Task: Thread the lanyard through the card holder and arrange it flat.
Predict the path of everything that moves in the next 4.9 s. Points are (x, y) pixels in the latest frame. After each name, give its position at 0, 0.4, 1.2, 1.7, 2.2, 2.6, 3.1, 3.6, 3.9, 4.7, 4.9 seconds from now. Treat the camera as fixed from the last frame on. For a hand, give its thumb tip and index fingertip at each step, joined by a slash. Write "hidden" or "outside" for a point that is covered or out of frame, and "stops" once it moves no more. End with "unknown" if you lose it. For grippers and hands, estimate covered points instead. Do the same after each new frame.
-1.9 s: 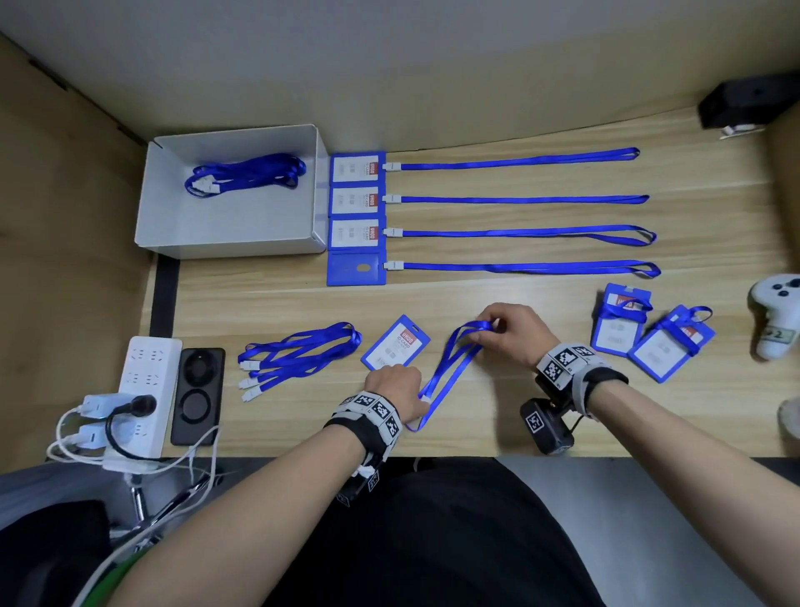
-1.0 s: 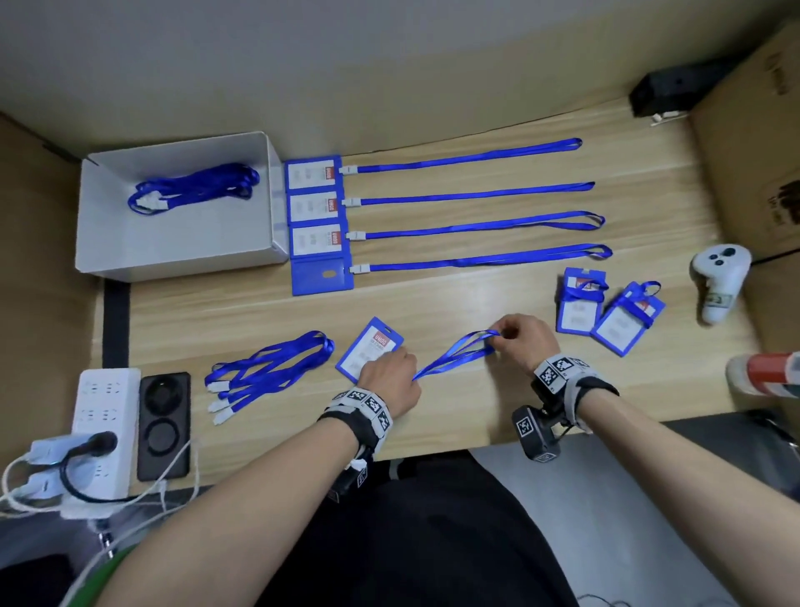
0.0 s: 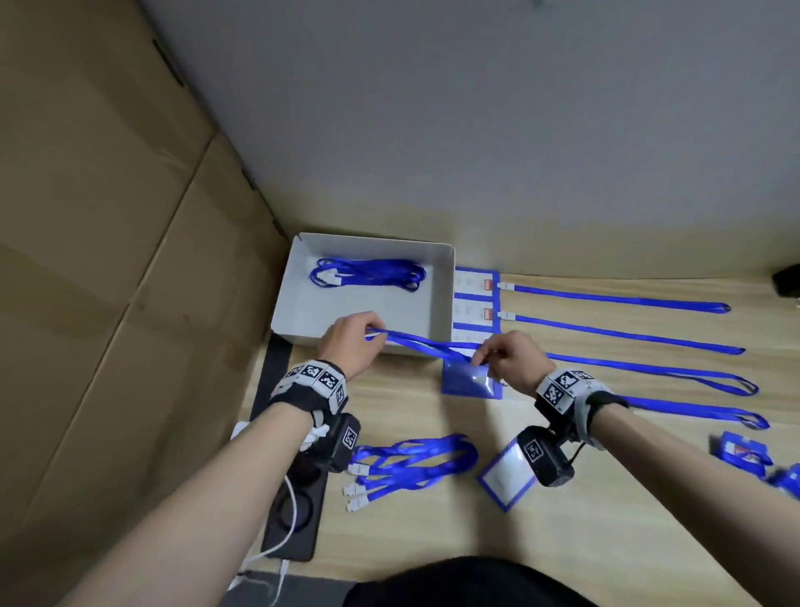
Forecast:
blue lanyard with white clip: (422, 345) (382, 274) (363, 288) stops
blue lanyard with white clip: (412, 452) (412, 452) (412, 452) (412, 452) (392, 459) (412, 458) (469, 422) (590, 444) (605, 471) (634, 493) (630, 492)
left hand: (383, 336)/(385, 335) (339, 258)/(338, 256) (402, 324)/(402, 326) (353, 479)/(365, 472) (355, 475)/(360, 469) (396, 466)/(390, 465) (407, 401)/(407, 403) (468, 430)/(470, 436) (548, 450)/(557, 450) (619, 447)/(599, 450) (613, 452)/(599, 457)
right hand: (504, 366)/(478, 370) (429, 273)/(418, 278) (503, 366)/(482, 367) (428, 457)/(412, 464) (429, 468)/(411, 475) (394, 479)/(394, 465) (490, 438)/(508, 462) (667, 470)/(662, 493) (615, 468)/(598, 448) (621, 451)/(621, 476) (616, 453)/(617, 479)

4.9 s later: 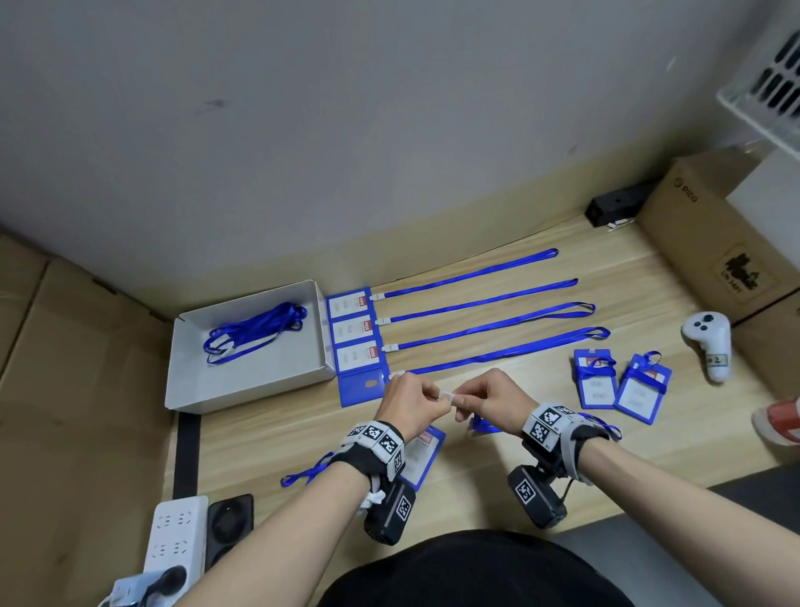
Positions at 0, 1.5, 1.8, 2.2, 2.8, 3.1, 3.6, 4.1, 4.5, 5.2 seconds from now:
blue lanyard with white clip: (485, 426) (501, 463) (524, 465) (531, 452) (518, 442) (517, 441) (516, 443) (505, 441) (494, 445) (562, 409)
blue card holder: (421, 456) (421, 456) (430, 444) (455, 442) (437, 415) (439, 415) (427, 413) (420, 407) (408, 421) (364, 417)
left hand: (447, 397)/(443, 405) (383, 458)/(387, 454) (435, 463)/(415, 431) (453, 432)/(455, 431) (444, 400)/(441, 396) (448, 400)/(444, 396) (435, 397)/(431, 394) (428, 387)/(420, 379) (417, 408)/(414, 402) (375, 438)/(380, 418)
right hand: (453, 397)/(457, 417) (467, 424)/(456, 427) (507, 424)/(500, 431) (510, 403)/(503, 407) (464, 403)/(466, 418) (469, 405)/(474, 419) (478, 407)/(455, 402) (454, 406)/(449, 406) (447, 410)/(443, 416) (393, 409)/(398, 419)

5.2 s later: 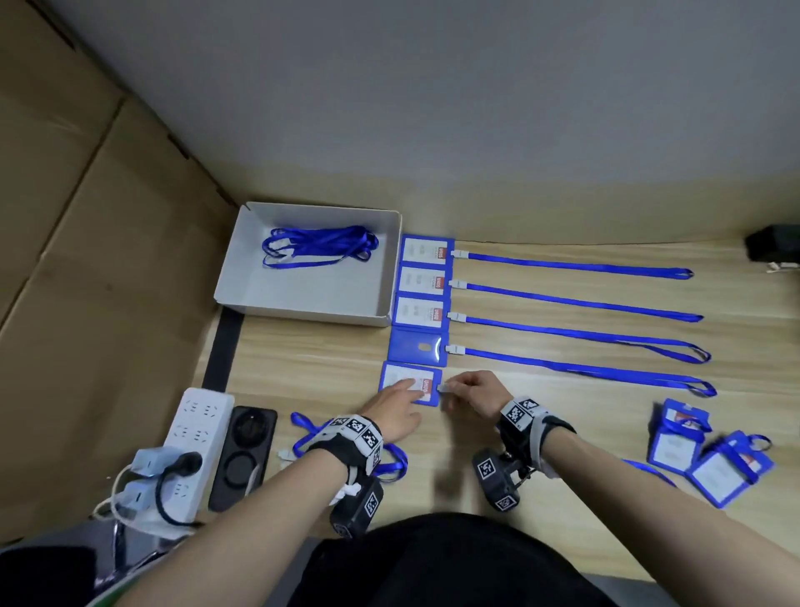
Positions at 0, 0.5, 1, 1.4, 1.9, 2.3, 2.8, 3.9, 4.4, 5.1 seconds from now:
blue lanyard with white clip: (638, 467) (499, 401) (571, 425) (586, 425) (612, 428) (633, 432) (636, 436) (710, 461) (728, 507) (728, 507)
blue card holder: (678, 438) (678, 438) (678, 438) (678, 438) (678, 438) (678, 438) (748, 429) (777, 434) (770, 414) (603, 432)
blue lanyard with white clip: (682, 427) (682, 427) (682, 427) (682, 427) (682, 427) (682, 427) (753, 428) (788, 432) (775, 413) (617, 412)
blue card holder wrapped in lanyard: (729, 469) (729, 469) (729, 469) (729, 469) (729, 469) (729, 469) (788, 469) outside (782, 462) (782, 462)
left hand: (415, 410)/(424, 388) (419, 425)/(429, 396) (431, 422)/(423, 391) (444, 412)/(431, 403) (555, 453)/(555, 403) (552, 457)/(548, 404) (560, 459)/(549, 405) (627, 431)/(619, 400) (639, 449)/(632, 424) (586, 444)/(580, 424)
right hand: (443, 387)/(444, 398) (510, 396)/(510, 409) (585, 415)/(583, 424) (594, 415)/(592, 422) (587, 412)/(595, 416) (623, 420)/(629, 429) (687, 428)/(691, 442) (764, 434)/outside (754, 420)/(784, 402) (605, 402)/(619, 406)

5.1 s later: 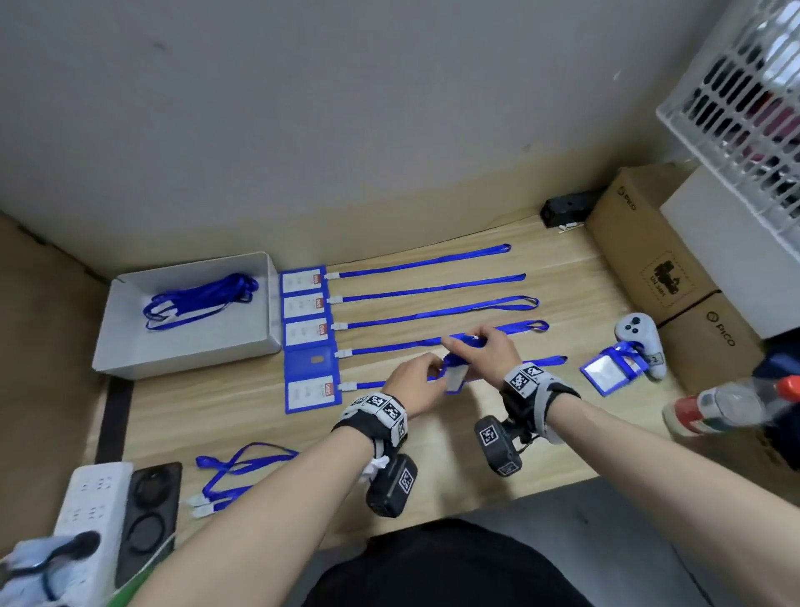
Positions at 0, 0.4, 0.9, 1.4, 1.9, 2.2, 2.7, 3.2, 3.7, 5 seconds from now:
blue card holder: (458, 369) (378, 388) (338, 377) (340, 387) (364, 390) (379, 397) (373, 386) (365, 376) (358, 376) (392, 439)
blue lanyard with white clip: (462, 350) (389, 376) (353, 366) (360, 373) (378, 374) (388, 379) (386, 366) (377, 361) (395, 371) (454, 450)
left hand: (443, 381)/(441, 369) (366, 380)/(362, 368) (316, 366)/(322, 362) (318, 370)/(324, 364) (315, 392)/(319, 395) (347, 395)/(357, 391) (359, 375)/(355, 382) (319, 367)/(319, 386) (349, 371)/(351, 371) (377, 431)/(380, 429)
right hand: (442, 340)/(464, 345) (391, 361)/(394, 375) (343, 360)/(343, 363) (352, 364)/(348, 372) (376, 363)/(370, 374) (385, 364)/(379, 372) (385, 353)/(376, 361) (378, 350)/(370, 354) (365, 345)/(364, 357) (423, 395)/(420, 420)

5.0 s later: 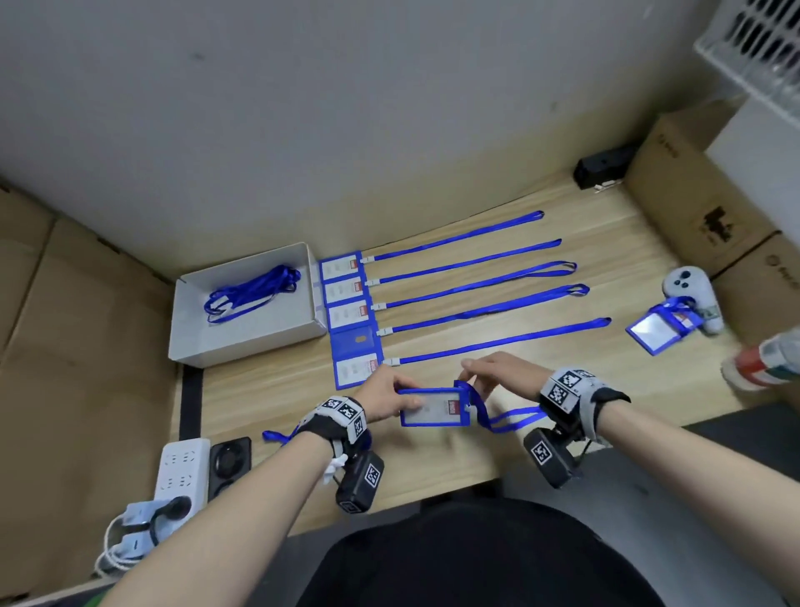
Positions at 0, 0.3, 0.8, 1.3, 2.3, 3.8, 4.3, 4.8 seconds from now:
blue card holder: (435, 407) (416, 400) (417, 388) (419, 402) (406, 392) (405, 412) stops
blue lanyard with white clip: (498, 415) (516, 405) (507, 410) (511, 403) (480, 380) (460, 374) (395, 366) (468, 418)
left hand: (421, 400)/(423, 398) (402, 395)/(406, 392) (404, 383)/(403, 376) (446, 367)/(437, 371) (417, 345)/(415, 354) (399, 359)/(406, 369) (339, 374)/(341, 393) (376, 394)/(384, 406)
right hand: (461, 362)/(460, 387) (483, 369)/(492, 387) (458, 392)/(455, 399) (444, 366)/(456, 382) (417, 340)/(422, 348) (421, 361)/(424, 377) (392, 365)/(398, 381) (451, 383)/(457, 400)

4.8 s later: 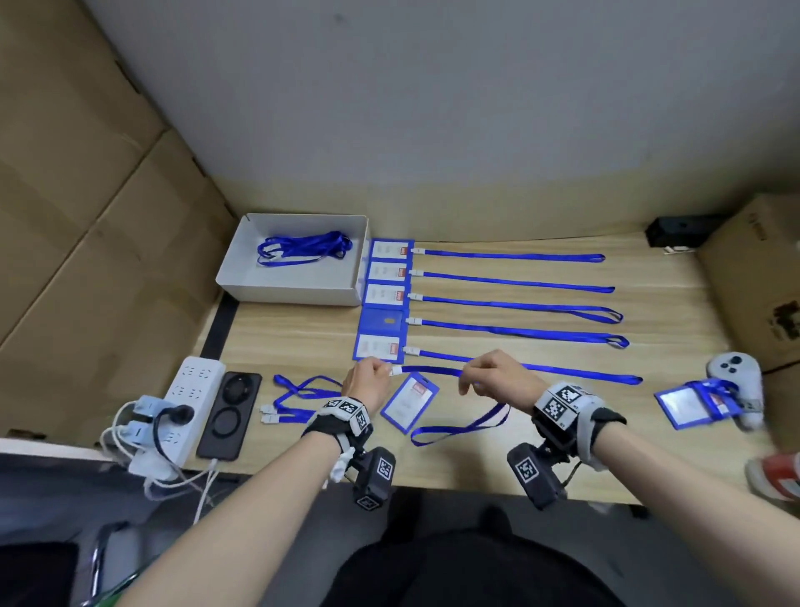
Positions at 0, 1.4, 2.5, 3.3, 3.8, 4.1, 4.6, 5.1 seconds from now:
blue lanyard with white clip: (469, 419) (424, 337) (299, 248) stops
blue lanyard with white clip: (301, 389) (301, 389) (301, 389) (285, 384) (306, 370) (304, 371) (298, 349) (385, 340)
left hand: (389, 367)/(392, 381) (372, 331)/(368, 332) (253, 238)/(246, 229) (261, 397)/(275, 397) (268, 405)/(281, 382) (268, 408)/(273, 403) (287, 338)/(284, 340) (328, 346)/(323, 348)
right hand: (465, 378)/(466, 395) (467, 337)/(468, 348) (339, 243)/(336, 234) (296, 398)/(302, 395) (333, 385)/(327, 385) (329, 383)/(323, 383) (307, 339)/(320, 352) (435, 337)/(447, 349)

